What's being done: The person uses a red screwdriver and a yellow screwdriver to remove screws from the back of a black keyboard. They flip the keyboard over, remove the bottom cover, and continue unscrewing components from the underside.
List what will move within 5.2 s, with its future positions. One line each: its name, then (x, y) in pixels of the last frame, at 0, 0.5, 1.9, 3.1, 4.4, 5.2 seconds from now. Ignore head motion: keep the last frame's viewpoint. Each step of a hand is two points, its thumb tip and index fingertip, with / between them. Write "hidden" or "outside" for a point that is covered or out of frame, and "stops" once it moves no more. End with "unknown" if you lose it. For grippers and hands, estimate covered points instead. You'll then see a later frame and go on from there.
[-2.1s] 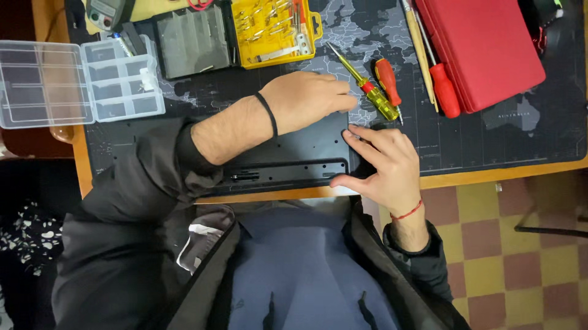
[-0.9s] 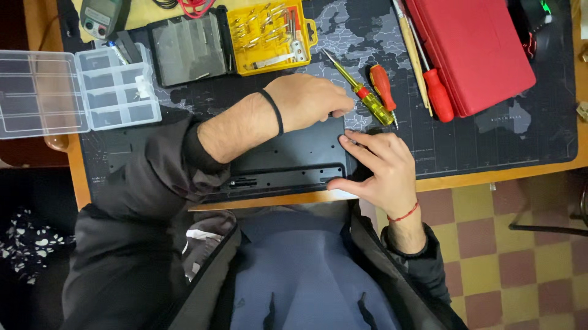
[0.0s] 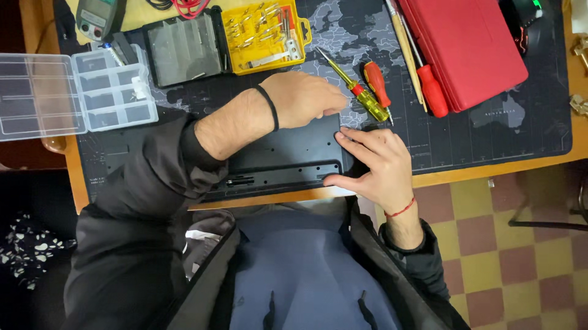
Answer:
black keyboard: (230, 156) (230, 156) (220, 156) (211, 148) (294, 96) (234, 107)
red screwdriver with yellow spots: (377, 86) (377, 86) (368, 116) (376, 133) hidden (322, 89)
small metal screwdriver bit: (391, 122) (391, 122) (327, 103) hidden hidden hidden
small black rubber foot: hidden (324, 110) hidden (323, 75) hidden hidden
left hand: (321, 110)/(322, 114) (296, 99)/(301, 104) (255, 199)/(261, 168) (219, 191)/(209, 175) (181, 109)/(192, 89) (216, 127)/(232, 112)
right hand: (321, 176)/(337, 136) (320, 180)/(338, 135) (356, 119)/(351, 101) (369, 127)/(375, 108) (342, 47)/(323, 39) (311, 63)/(304, 55)

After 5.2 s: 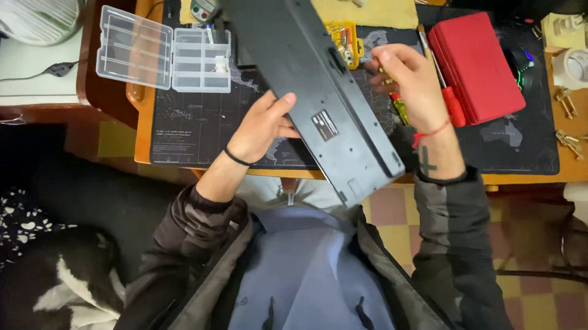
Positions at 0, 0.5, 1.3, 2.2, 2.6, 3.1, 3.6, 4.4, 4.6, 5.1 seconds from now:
black keyboard: (308, 84) (269, 74) (292, 108) (319, 119) (336, 129) (345, 117) (348, 113) stops
red screwdriver with yellow spots: (386, 75) (423, 90) (336, 100) (349, 102) (358, 111) (364, 97) (326, 106) (306, 120) (302, 118) (296, 118)
translucent yellow screwdriver: (395, 96) (395, 96) (395, 96) (395, 98) (397, 99) (398, 84) (394, 80) stops
small metal screwdriver bit: hidden hidden (329, 64) (344, 67) (352, 78) (360, 63) (309, 70) (276, 140) (277, 135) (269, 137)
small black rubber foot: hidden hidden (197, 132) (233, 139) (249, 152) (261, 144) stops
left hand: (292, 96)/(299, 93) (277, 100)/(270, 80) (306, 142)/(296, 119) (293, 164)/(300, 155) (233, 138)/(226, 126) (251, 144)/(241, 120) (252, 141)/(249, 125) (255, 144)/(250, 122) (255, 142)/(251, 122) (252, 138)/(251, 120)
right hand: (382, 54)/(373, 52) (394, 93)/(416, 71) (315, 171)/(320, 87) (342, 165)/(335, 93) (355, 168)/(344, 103) (362, 153)/(353, 90) (337, 116)/(314, 94) (288, 132)/(290, 121) (283, 128)/(286, 121) (277, 127)/(279, 136)

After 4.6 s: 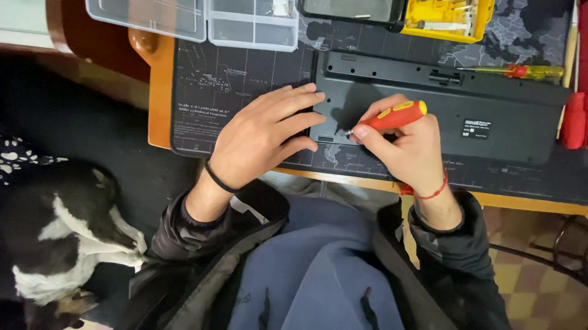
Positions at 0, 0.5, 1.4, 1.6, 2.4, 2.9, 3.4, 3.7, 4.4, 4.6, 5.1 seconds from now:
red screwdriver with yellow spots: (390, 118) (382, 119) (376, 102) (377, 103) (402, 129) (392, 125) stops
small metal screwdriver bit: (347, 134) (336, 136) (335, 136) (336, 136) (351, 136) (344, 138) stops
left hand: (322, 146)/(321, 119) (320, 142)/(322, 116) (319, 139)/(323, 121) (319, 139)/(324, 122) (328, 145)/(328, 130) (333, 143)/(321, 148) (336, 136)/(336, 138) (337, 138)/(338, 123) (335, 142)/(330, 139) (327, 138)/(327, 132) (331, 139)/(326, 144)
right hand: (358, 126)/(362, 115) (352, 126)/(351, 138) (346, 114)/(350, 126) (347, 114)/(351, 125) (366, 129)/(367, 129) (362, 131)/(363, 126) stops

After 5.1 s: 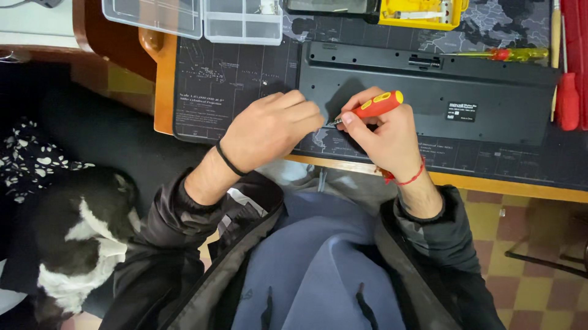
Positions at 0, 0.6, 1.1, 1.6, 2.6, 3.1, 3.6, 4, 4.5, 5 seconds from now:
red screwdriver with yellow spots: (374, 106) (374, 107) (362, 117) (362, 115) (361, 126) (362, 126) (361, 124) stops
small metal screwdriver bit: (330, 124) (329, 123) (321, 122) (323, 120) (316, 125) stops
left hand: (315, 120)/(312, 126) (321, 118)/(312, 121) (310, 124)/(311, 113) (312, 124)/(316, 121) (309, 121)/(312, 121) (304, 128)/(311, 110) stops
right hand: (345, 114)/(344, 112) (345, 115)/(345, 110) (337, 124)/(342, 112) (339, 121)/(345, 111) (341, 132)/(339, 119) (345, 132)/(341, 117) (342, 127)/(342, 117) (343, 119)/(341, 111) stops

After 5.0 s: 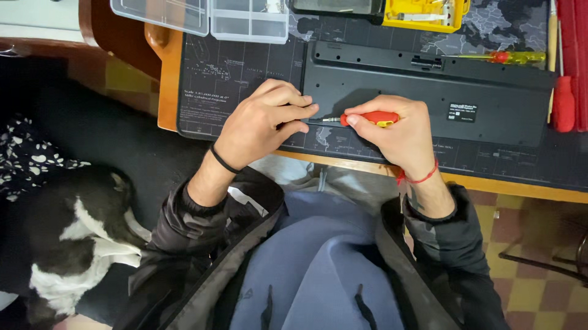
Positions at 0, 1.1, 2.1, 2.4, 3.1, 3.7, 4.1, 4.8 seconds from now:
red screwdriver with yellow spots: (366, 119) (364, 120) (369, 126) (365, 133) (362, 126) stops
left hand: (309, 127)/(315, 110) (310, 124)/(316, 110) (316, 124)/(315, 111) (317, 124)/(317, 112) (316, 122)/(316, 113) (309, 114)/(313, 114) stops
right hand: (347, 120)/(346, 110) (345, 119)/(345, 113) (351, 125)/(352, 120) (346, 128)/(345, 123) (341, 122)/(344, 118) stops

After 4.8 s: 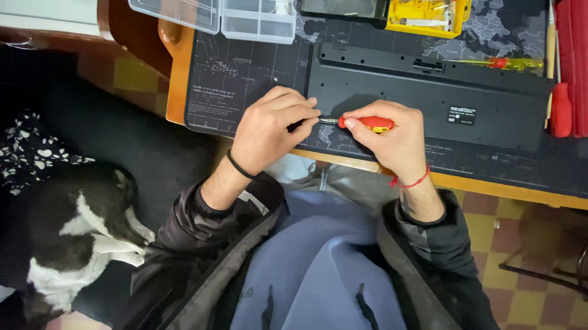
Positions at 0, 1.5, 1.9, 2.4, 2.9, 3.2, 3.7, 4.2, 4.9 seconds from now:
red screwdriver with yellow spots: (363, 124) (357, 126) (359, 125) (382, 127) (379, 110) (358, 107) (374, 101) (389, 92) (394, 91)
small metal screwdriver bit: (319, 120) (316, 120) (319, 118) (315, 103) (318, 101) (324, 108) (334, 102) (350, 92) (357, 86)
small black rubber foot: hidden hidden hidden hidden hidden hidden (330, 102) (277, 32) hidden
left hand: (316, 114)/(317, 114) (308, 117)/(314, 108) (317, 117)/(316, 115) (307, 102)/(312, 100) (310, 103)/(311, 103) (318, 108)/(317, 105) (332, 107)/(331, 99) (265, 37)/(273, 27) (259, 13)/(269, 12)
right hand: (346, 121)/(345, 116) (336, 123)/(336, 113) (338, 119)/(338, 112) (360, 121)/(362, 112) (360, 112)/(360, 85) (323, 113)/(331, 95) (341, 101)/(352, 88) (351, 94)/(360, 83) (362, 85)/(365, 80)

